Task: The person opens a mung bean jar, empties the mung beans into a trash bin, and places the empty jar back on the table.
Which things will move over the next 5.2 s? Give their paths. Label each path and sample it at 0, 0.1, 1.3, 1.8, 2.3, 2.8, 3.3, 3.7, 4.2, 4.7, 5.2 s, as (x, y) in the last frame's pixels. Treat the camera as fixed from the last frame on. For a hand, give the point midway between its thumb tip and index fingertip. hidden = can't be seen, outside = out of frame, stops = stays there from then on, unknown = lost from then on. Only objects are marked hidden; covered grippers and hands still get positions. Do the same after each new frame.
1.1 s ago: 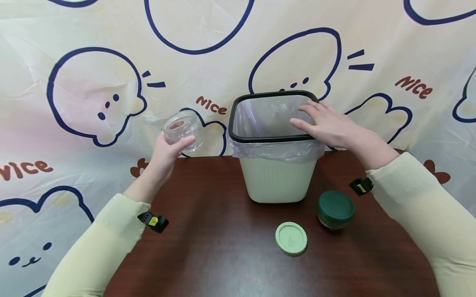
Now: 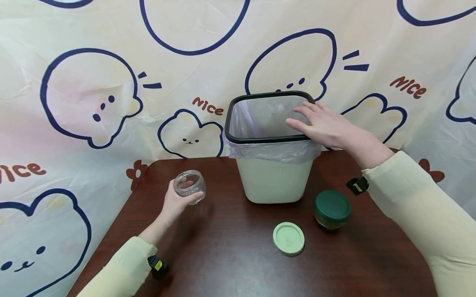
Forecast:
empty clear glass jar: (190, 187) (190, 188) (195, 197) stops
left hand: (188, 185) (188, 185) (194, 198) (191, 199) (186, 191) (191, 180) (201, 173) (204, 167) (215, 166) (235, 180) (253, 192)

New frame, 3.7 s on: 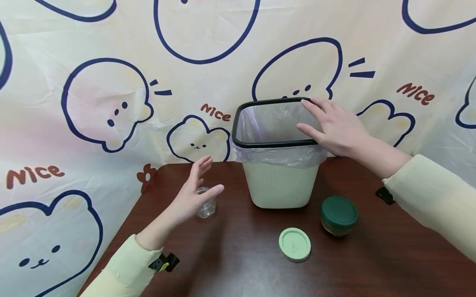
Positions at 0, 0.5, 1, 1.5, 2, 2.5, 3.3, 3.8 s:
left hand: (212, 170) (222, 169) (242, 184) (259, 196) (272, 197) (284, 197) (304, 206) (312, 208)
right hand: (297, 114) (327, 113) (354, 134) (354, 167) (348, 188) (340, 205) (336, 216) (334, 218)

